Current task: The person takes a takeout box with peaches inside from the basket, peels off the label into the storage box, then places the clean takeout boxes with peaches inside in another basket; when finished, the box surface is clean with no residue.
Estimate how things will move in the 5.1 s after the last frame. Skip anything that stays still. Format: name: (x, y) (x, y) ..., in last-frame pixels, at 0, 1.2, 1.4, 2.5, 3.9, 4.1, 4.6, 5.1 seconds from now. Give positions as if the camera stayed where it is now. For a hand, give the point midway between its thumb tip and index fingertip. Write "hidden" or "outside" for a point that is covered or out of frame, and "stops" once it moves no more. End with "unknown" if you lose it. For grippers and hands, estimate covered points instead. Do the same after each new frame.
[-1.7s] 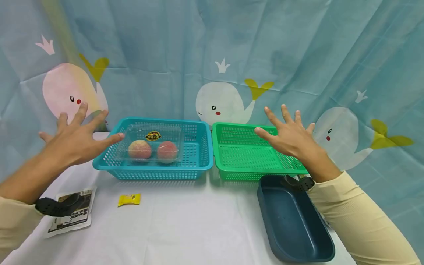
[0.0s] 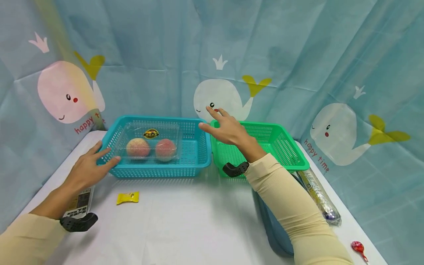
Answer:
clear plastic takeout box with two peaches: (148, 142) (148, 142) (148, 142) (149, 142) (154, 132) (159, 132) (181, 153) (197, 189)
round black and yellow sticker label: (151, 133) (151, 133) (151, 133) (151, 133) (157, 121) (163, 121) (187, 141) (203, 177)
right hand: (199, 115) (180, 124) (178, 127) (172, 135) (181, 127) (188, 128) (214, 146) (233, 181)

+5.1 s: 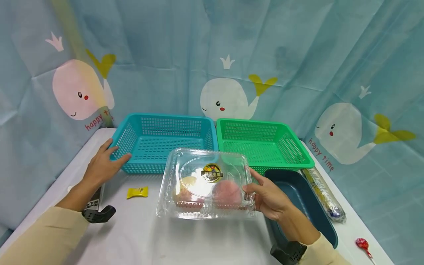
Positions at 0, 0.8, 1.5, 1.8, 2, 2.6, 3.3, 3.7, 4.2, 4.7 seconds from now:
clear plastic takeout box with two peaches: (207, 184) (212, 201) stops
round black and yellow sticker label: (212, 173) (212, 190) stops
left hand: (115, 150) (116, 149) (142, 161) (157, 172) (165, 178) (181, 191) (183, 192) stops
right hand: (240, 177) (239, 193) (237, 188) (236, 189) (236, 190) (235, 191) (240, 188) (240, 177) (217, 177) (208, 180)

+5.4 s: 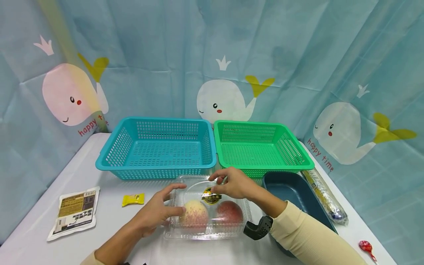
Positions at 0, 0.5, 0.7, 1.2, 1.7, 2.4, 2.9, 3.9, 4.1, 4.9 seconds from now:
round black and yellow sticker label: (211, 196) (211, 196) (211, 195) (214, 192) (223, 191) (255, 187) (271, 188) (281, 193) (283, 194) (284, 206)
right hand: (206, 188) (206, 191) (208, 193) (213, 190) (221, 187) (253, 183) (269, 184) (278, 190) (281, 191) (281, 203)

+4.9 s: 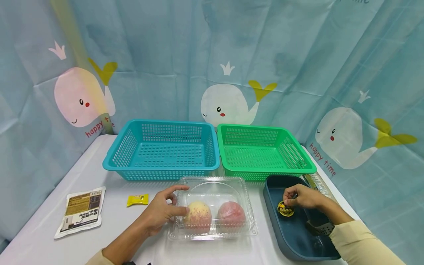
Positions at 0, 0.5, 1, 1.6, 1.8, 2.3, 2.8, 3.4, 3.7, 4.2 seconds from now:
clear plastic takeout box with two peaches: (213, 209) (213, 209) (213, 208) (213, 209) (213, 208) (213, 208) (213, 208) (221, 199) (229, 177) (256, 147)
left hand: (184, 201) (183, 202) (183, 202) (183, 203) (183, 203) (183, 202) (182, 202) (185, 190) (192, 166) (225, 136)
right hand: (282, 206) (278, 204) (283, 188) (299, 159) (300, 157) (300, 159) (300, 165) stops

